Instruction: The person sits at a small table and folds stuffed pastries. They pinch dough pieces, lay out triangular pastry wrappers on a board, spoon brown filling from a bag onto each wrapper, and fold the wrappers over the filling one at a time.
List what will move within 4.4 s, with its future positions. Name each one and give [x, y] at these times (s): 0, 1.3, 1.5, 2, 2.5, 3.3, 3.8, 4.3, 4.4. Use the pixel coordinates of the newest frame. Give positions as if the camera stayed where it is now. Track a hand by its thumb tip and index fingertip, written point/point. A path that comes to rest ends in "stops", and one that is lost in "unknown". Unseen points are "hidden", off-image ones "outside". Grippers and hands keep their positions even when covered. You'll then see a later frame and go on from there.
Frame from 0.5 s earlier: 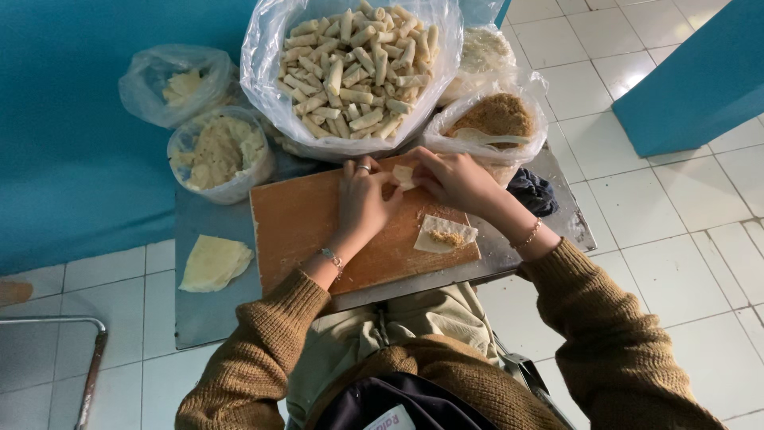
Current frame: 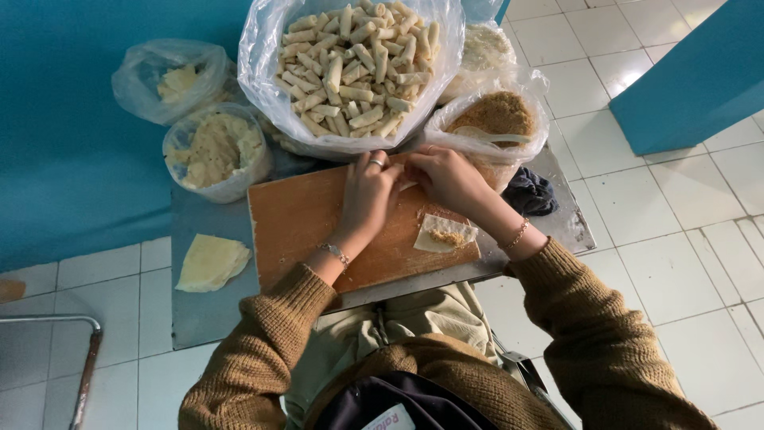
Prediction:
small filled pastry roll: [405, 178] [396, 173] [395, 170] [393, 164] [390, 159] hidden hidden hidden hidden
left hand: [400, 178]/[398, 169] [390, 179]/[389, 171] [389, 172]/[389, 168] [381, 179]/[378, 179] [354, 216]/[350, 210] [412, 241]/[399, 234] [425, 246]/[419, 241] [434, 241]/[437, 223] [442, 242]/[442, 223]
right hand: [413, 176]/[409, 168] [411, 178]/[405, 169] [413, 174]/[402, 166] [402, 183]/[400, 169] [405, 164]/[392, 152] [453, 111]/[443, 88] [472, 236]/[477, 230] [460, 238]/[460, 221] [459, 238]/[458, 214]

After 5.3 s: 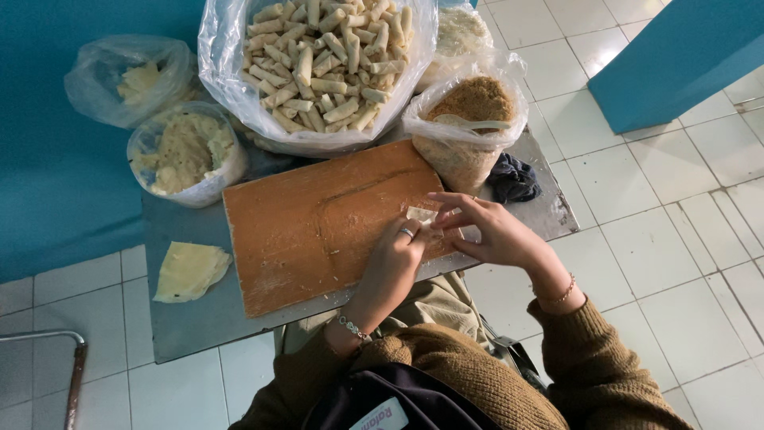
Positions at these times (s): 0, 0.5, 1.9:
left hand: [425, 246]/[428, 235] [431, 244]/[428, 229] [423, 229]/[408, 223]
right hand: [451, 236]/[431, 192] [442, 228]/[433, 214] [432, 230]/[428, 222]

